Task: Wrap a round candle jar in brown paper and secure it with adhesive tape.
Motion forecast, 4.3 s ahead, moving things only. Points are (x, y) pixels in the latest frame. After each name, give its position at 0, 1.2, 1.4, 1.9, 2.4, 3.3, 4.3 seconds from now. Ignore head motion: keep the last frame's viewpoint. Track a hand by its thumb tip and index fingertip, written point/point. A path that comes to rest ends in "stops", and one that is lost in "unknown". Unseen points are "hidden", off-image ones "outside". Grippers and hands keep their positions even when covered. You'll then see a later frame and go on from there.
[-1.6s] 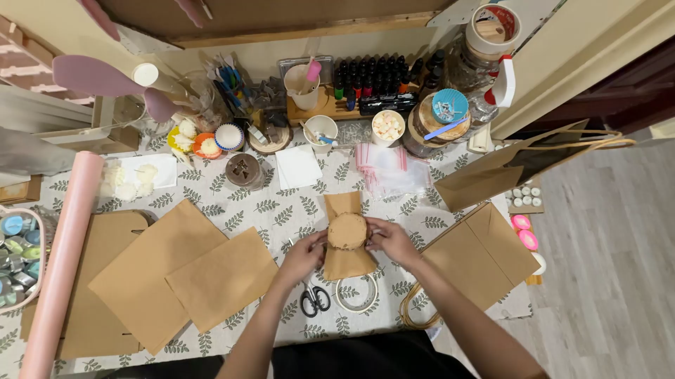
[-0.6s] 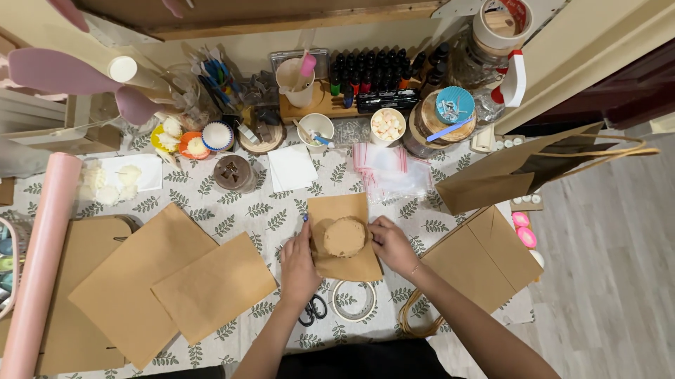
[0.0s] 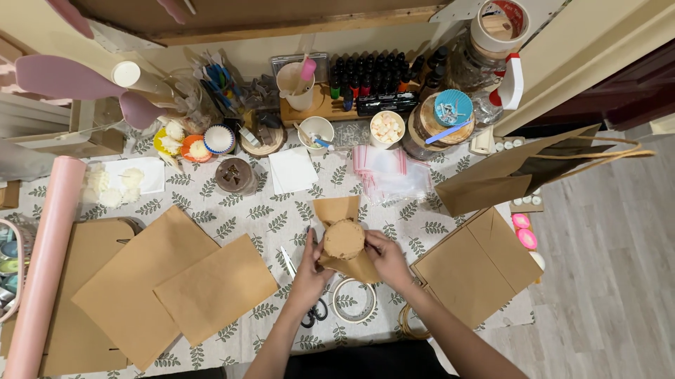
round candle jar with paper-covered top: (344, 240) (346, 239) (348, 238) (344, 240) (306, 227) (223, 220) (221, 256)
creased brown wrapping paper: (347, 263) (337, 220) (339, 220) (334, 220) (267, 224) (168, 262) (205, 306)
left hand: (335, 268)/(309, 230) (300, 218)/(308, 218) (299, 217)/(311, 216) (299, 222)/(321, 227) (285, 224)/(314, 214) (239, 293)/(240, 251) (250, 306)/(206, 235)
right hand: (368, 248)/(359, 234) (321, 252)/(372, 239) (328, 246)/(360, 234) (324, 250)/(361, 232) (294, 268)/(303, 203) (236, 283)/(206, 172) (242, 319)/(189, 231)

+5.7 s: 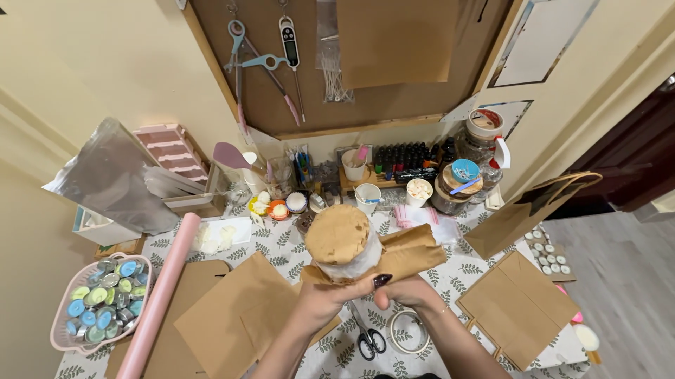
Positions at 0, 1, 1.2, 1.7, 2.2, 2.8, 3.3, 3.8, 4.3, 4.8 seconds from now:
round candle jar with paper-covered top: (343, 243) (365, 278) (365, 279) (363, 280) (351, 272) (347, 274) (359, 259) (340, 260) (303, 246) (306, 253)
creased brown wrapping paper: (390, 258) (398, 279) (401, 288) (394, 287) (335, 310) (338, 314) (348, 290) (342, 291) (321, 270) (320, 281)
left hand: (369, 283)/(364, 259) (377, 330)/(359, 263) (371, 328)/(351, 258) (371, 326)/(358, 256) (371, 299)/(350, 254) (364, 293)/(329, 249) (373, 291)/(323, 248) (371, 296)/(310, 218) (311, 261)/(310, 232) (313, 271)/(315, 239)
right hand: (373, 294)/(362, 271) (379, 330)/(360, 277) (372, 331)/(354, 275) (362, 341)/(345, 230) (343, 324)/(339, 237) (346, 348)/(325, 237) (337, 297)/(337, 232) (336, 298)/(329, 217) (367, 228)/(341, 231) (348, 272)/(341, 257)

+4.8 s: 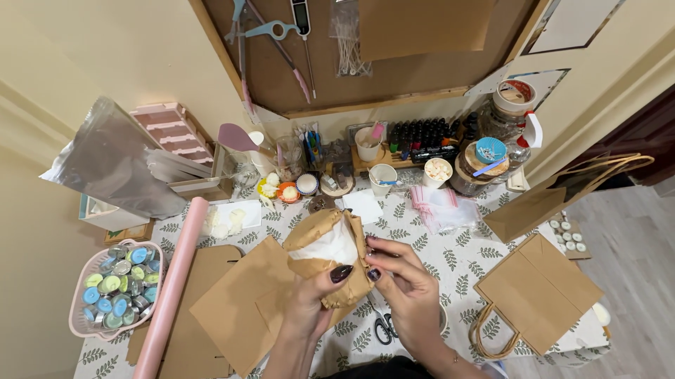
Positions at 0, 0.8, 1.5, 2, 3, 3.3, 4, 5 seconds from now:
round candle jar with paper-covered top: (327, 251) (337, 283) (258, 332) (243, 338) (240, 304) (252, 298) (272, 301) (282, 293)
creased brown wrapping paper: (344, 282) (347, 326) (294, 332) (281, 340) (274, 314) (286, 314) (299, 301) (304, 311)
small flat brown paper sheet: (285, 310) (285, 310) (285, 310) (290, 313) (166, 369) (189, 346) (206, 332) (254, 345)
left hand: (337, 273)/(336, 234) (372, 319)/(352, 273) (285, 341)/(269, 319) (274, 345)/(260, 324) (268, 311)/(262, 289) (279, 311)/(272, 289) (305, 316)/(293, 298) (314, 309)/(300, 288)
right hand: (375, 273)/(367, 256) (386, 292)/(378, 273) (330, 292)/(339, 276) (334, 312)/(332, 309) (336, 293)/(297, 298) (334, 301)/(301, 291) (323, 302)/(296, 292) (351, 283)/(327, 280)

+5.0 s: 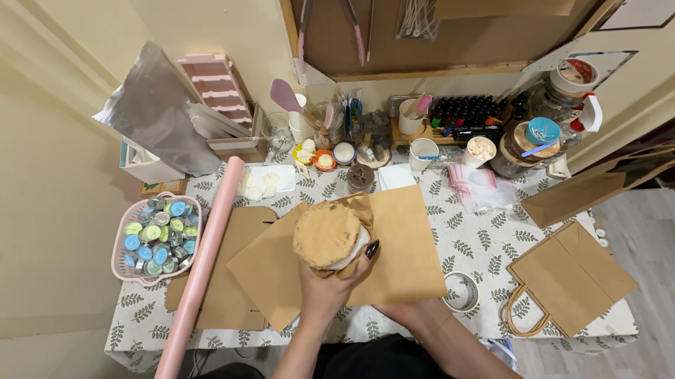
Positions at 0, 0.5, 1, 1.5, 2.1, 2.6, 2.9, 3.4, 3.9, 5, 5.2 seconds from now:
round candle jar with paper-covered top: (332, 239) (333, 235) (342, 234) (350, 218) (355, 191) (359, 190) (362, 192) (391, 201) (402, 206) (412, 210) (415, 214)
creased brown wrapping paper: (353, 258) (354, 255) (361, 256) (366, 243) (369, 220) (380, 216) (379, 222) (394, 234) (390, 241) (399, 243) (401, 247)
small flat brown paper sheet: (390, 247) (380, 237) (394, 237) (389, 229) (401, 212) (421, 214) (419, 210) (420, 218) (421, 230) (434, 234) (437, 235)
left hand: (365, 257)/(349, 236) (367, 250)/(347, 232) (375, 254)/(346, 230) (384, 229)/(353, 213) (391, 202)/(351, 187) (402, 199)/(367, 185) (411, 200)/(360, 184) (427, 223)/(353, 184) (389, 270)/(327, 200) (366, 230)/(373, 225) (365, 241)/(344, 202)
right hand: (398, 238)/(372, 233) (386, 242)/(356, 231) (393, 233)/(369, 223) (396, 233)/(372, 218) (398, 212)/(387, 188) (411, 214)/(396, 191) (402, 215)/(390, 191) (420, 216)/(398, 199) (425, 198)/(389, 191) (427, 209)/(397, 205) (423, 207)/(387, 204)

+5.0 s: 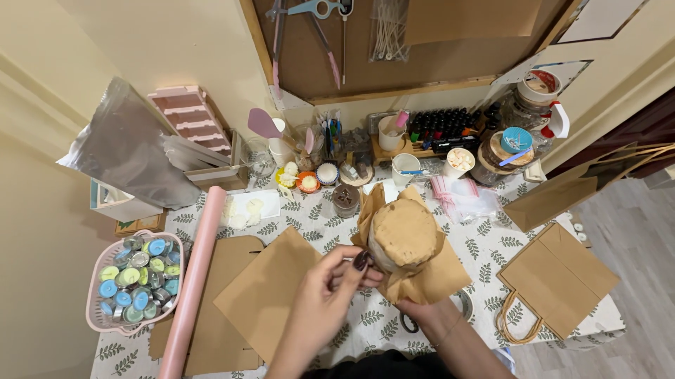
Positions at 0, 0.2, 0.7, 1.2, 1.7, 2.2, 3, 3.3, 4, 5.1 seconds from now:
round candle jar with paper-covered top: (402, 237) (404, 240) (388, 257) (355, 284) (331, 275) (365, 269) (428, 294) (430, 262) (423, 255) (402, 276)
creased brown wrapping paper: (392, 274) (394, 276) (393, 293) (382, 304) (371, 283) (405, 274) (456, 277) (456, 268) (396, 252) (432, 270)
small flat brown paper sheet: (426, 263) (429, 265) (420, 267) (396, 282) (402, 288) (416, 292) (455, 268) stops
left hand: (358, 266)/(365, 259) (359, 281)/(333, 240) (399, 312)/(373, 221) (368, 318)/(345, 242) (353, 307)/(321, 237) (395, 297)/(348, 238) (466, 312)/(425, 258) (457, 281)/(439, 233) (464, 311)/(385, 229) (431, 299)/(377, 240)
right hand: (417, 235)/(387, 233) (412, 233)/(376, 233) (418, 251)/(387, 241) (375, 287)/(358, 259) (393, 268)/(359, 261) (430, 286)/(417, 288) (431, 257)/(413, 264) (431, 245)/(407, 253) (429, 244)/(402, 245) (410, 253)/(388, 254)

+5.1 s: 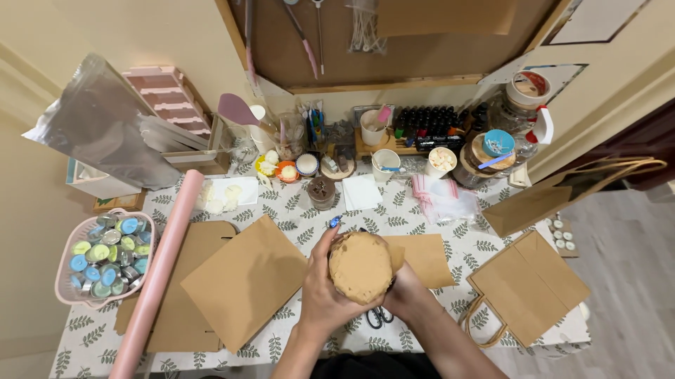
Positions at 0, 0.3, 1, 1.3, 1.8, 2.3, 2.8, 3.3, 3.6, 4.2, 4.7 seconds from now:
round candle jar with paper-covered top: (361, 267) (358, 262) (351, 250) (346, 249) (329, 250) (332, 251) (326, 245) (344, 244) (347, 246) (346, 234) (327, 237)
creased brown wrapping paper: (391, 264) (390, 261) (362, 276) (358, 276) (348, 275) (346, 280) (343, 274) (378, 248) (383, 249) (367, 271) (350, 264)
left hand: (383, 292)/(333, 230) (386, 287)/(334, 220) (369, 262)/(346, 202) (352, 261)/(348, 206) (333, 262)/(336, 209) (341, 271)/(339, 212) (333, 261)/(328, 211) (378, 268)/(336, 207) (381, 271)/(340, 210) (378, 258)/(337, 196) (334, 250)/(337, 210)
right hand: (375, 245)/(355, 245) (380, 239)/(360, 235) (370, 214)/(386, 175) (350, 223)/(379, 165) (389, 272)/(378, 243) (368, 260)/(363, 253) (362, 263)/(359, 236) (391, 236)/(362, 218) (397, 240)/(373, 210) (426, 238)/(375, 201) (451, 248)/(432, 232)

